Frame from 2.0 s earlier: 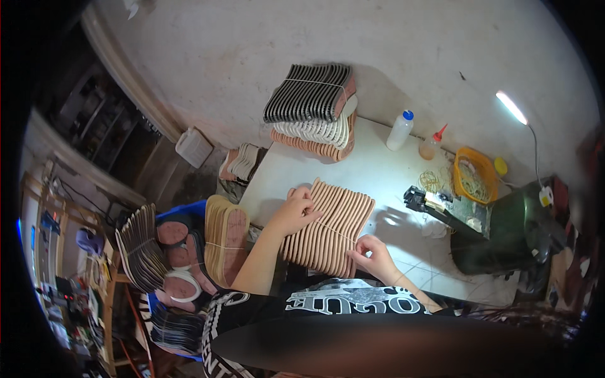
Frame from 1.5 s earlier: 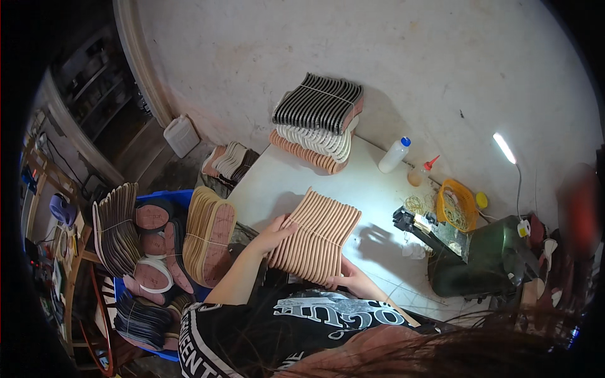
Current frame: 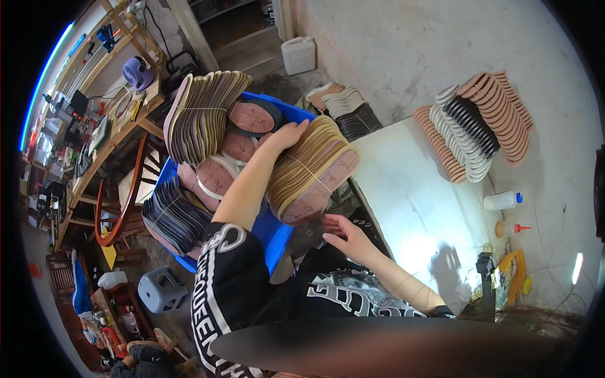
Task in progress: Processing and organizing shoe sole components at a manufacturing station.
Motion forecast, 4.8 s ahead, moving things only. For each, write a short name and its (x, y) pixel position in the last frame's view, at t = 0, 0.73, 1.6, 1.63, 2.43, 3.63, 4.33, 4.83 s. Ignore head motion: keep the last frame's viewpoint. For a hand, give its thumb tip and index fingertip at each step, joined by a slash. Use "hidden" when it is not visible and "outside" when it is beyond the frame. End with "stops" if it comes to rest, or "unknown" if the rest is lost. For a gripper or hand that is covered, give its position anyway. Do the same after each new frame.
bundle of yellow-edged insoles: (313, 170) (318, 171) (371, 172) (379, 175) (415, 232) (404, 229) (397, 223) (414, 210)
pink insole with yellow edge: hidden hidden hidden hidden hidden hidden (418, 254) (432, 255)
left hand: (306, 122)/(299, 128) (322, 125)/(317, 127) (386, 110)/(371, 108) (394, 112)/(381, 111) (407, 170)/(401, 169) (390, 218)/(387, 184) (380, 198)/(377, 180) (401, 189)/(401, 166)
right hand: (326, 237)/(327, 218) (320, 198)/(324, 187) (407, 199)/(397, 183) (415, 203)/(404, 185) (415, 252)/(429, 233) (466, 215)/(462, 214) (415, 265)/(422, 259) (423, 272)/(424, 273)

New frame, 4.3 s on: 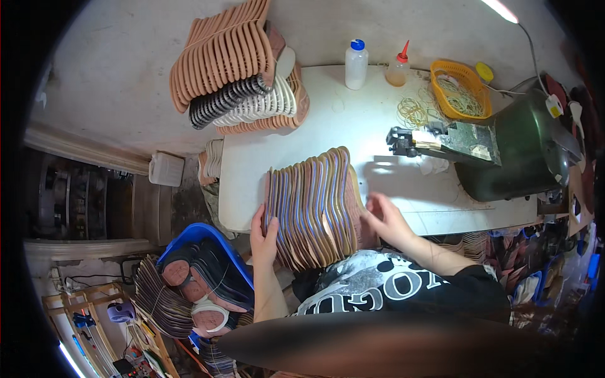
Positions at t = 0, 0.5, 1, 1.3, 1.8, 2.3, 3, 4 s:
bundle of yellow-edged insoles: (311, 208) (303, 187) (290, 185) stops
pink insole with yellow edge: (356, 200) (360, 193) (354, 188) (364, 183) (371, 168) (364, 156) (359, 154) (362, 162)
left hand: (273, 218)/(262, 206) (274, 195)/(253, 183) (336, 162)/(340, 154) (357, 191)/(356, 180) (329, 164)/(351, 161) (331, 143)/(342, 145) (330, 153)/(340, 158) (313, 159)/(348, 144)
right hand: (362, 212)/(367, 196) (370, 214)/(375, 210) (393, 228)/(387, 222) (407, 213)/(395, 208) (411, 206)/(399, 206) (402, 206)/(393, 209) (395, 209)/(389, 202) (403, 195)/(399, 211)

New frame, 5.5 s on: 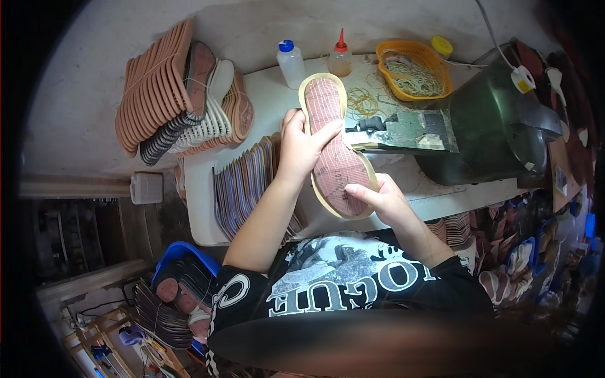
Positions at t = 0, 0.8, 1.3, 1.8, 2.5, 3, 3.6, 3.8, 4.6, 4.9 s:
pink insole with yellow edge: (334, 147) (345, 137) (335, 134) (322, 133) (315, 154) (338, 185) (354, 173) (351, 167) (343, 128) (343, 129)
left hand: (335, 126)/(325, 117) (343, 102)/(330, 103) (351, 139)/(338, 121) (346, 129)/(324, 122) (336, 130)/(317, 137) (345, 135)/(335, 162) (347, 146)/(333, 160) (339, 139)/(327, 154) (332, 99)/(317, 67) (345, 136)/(347, 122)
right hand: (351, 190)/(341, 183) (354, 183)/(339, 184) (353, 156)/(337, 161) (353, 151)/(336, 154) (360, 142)/(345, 149) (357, 159)/(346, 157) (356, 165)/(348, 162) (364, 197)/(356, 194) (363, 158)/(346, 163) (365, 150)/(346, 157)

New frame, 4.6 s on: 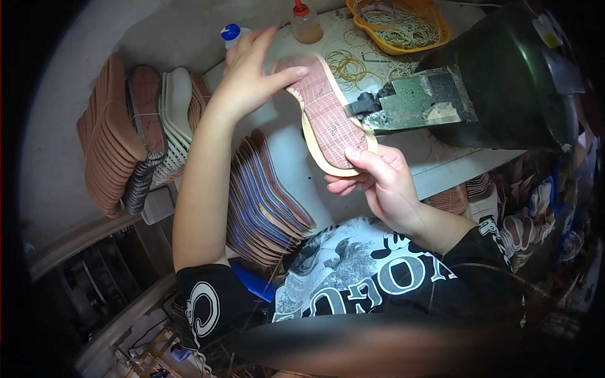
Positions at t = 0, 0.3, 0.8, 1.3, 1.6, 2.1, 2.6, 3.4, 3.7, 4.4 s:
pink insole with yellow edge: (323, 112) (323, 115) (306, 132) (290, 156) (295, 165) (292, 144) (313, 110) (292, 149) (301, 179) (367, 161)
left hand: (302, 77)/(274, 42) (328, 122)/(327, 101) (325, 130)/(304, 123) (304, 164)/(293, 146) (313, 175)/(299, 155) (321, 166)/(309, 137) (328, 116)/(310, 96) (324, 123)/(309, 127) (329, 125)/(318, 139) (337, 110)/(312, 147)
right hand: (355, 150)/(336, 159) (356, 140)/(334, 151) (355, 127)/(335, 143) (342, 164)/(336, 155) (358, 152)/(360, 152) (355, 168)/(345, 160) (345, 143)/(324, 141) (350, 125)/(329, 137) (346, 127)/(330, 139) (397, 189)/(385, 178)

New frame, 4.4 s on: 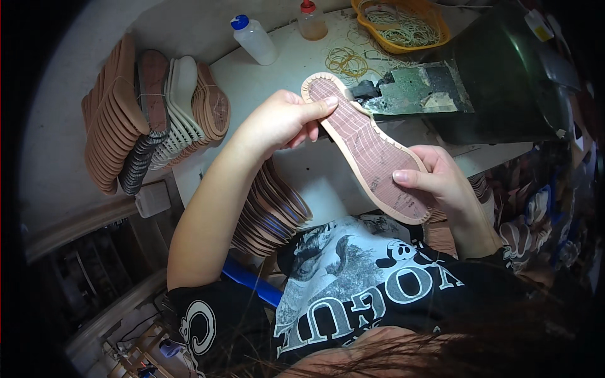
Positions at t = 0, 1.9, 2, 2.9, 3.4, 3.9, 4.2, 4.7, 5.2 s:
pink insole with yellow edge: (367, 149) (288, 181) (290, 179) (311, 136) (335, 172) (322, 155) stops
pink insole with yellow edge: hidden hidden hidden hidden hidden (280, 165) (284, 163) (297, 178) (310, 160)
white bottle with blue cap: (253, 40) (253, 40) (253, 40) (253, 40) (257, 40) (271, 23) stops
left hand: (339, 99)/(313, 134) (284, 159)/(270, 144) (278, 156)/(265, 143) (258, 57)/(288, 61) (243, 45)/(249, 52) (267, 171)/(250, 147) (278, 175)/(256, 155) (281, 160)/(278, 138) (317, 156)/(304, 143)
right hand: (397, 176)/(385, 167) (364, 172)/(370, 163) (372, 167)/(379, 157) (343, 171)/(341, 176) (364, 191)/(365, 192) (314, 192)/(319, 183) (307, 189)/(312, 188) (334, 204)/(324, 204) (329, 179)/(330, 183)

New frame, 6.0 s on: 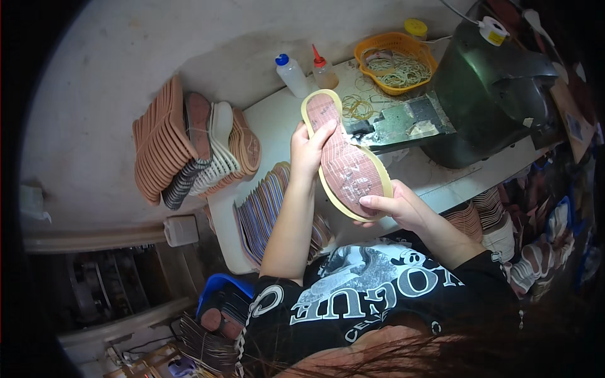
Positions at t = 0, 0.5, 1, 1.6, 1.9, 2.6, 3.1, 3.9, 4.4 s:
pink insole with yellow edge: (342, 157) (339, 151) (331, 146) (317, 150) (312, 153) (347, 192) (358, 181) (342, 150) (335, 138)
left hand: (331, 123)/(327, 118) (330, 114)/(328, 118) (337, 150)/(332, 130) (333, 141)/(316, 132) (330, 142)/(312, 139) (344, 150)/(342, 171) (350, 163)/(339, 171) (322, 113)/(308, 133) (344, 133)/(338, 121)
right hand: (364, 202)/(353, 197) (355, 191)/(345, 191) (343, 164)/(333, 173) (348, 156)/(335, 162) (351, 148)/(337, 157) (354, 174)/(347, 175) (361, 170)/(356, 171) (360, 183)/(349, 191) (349, 154)/(339, 164)

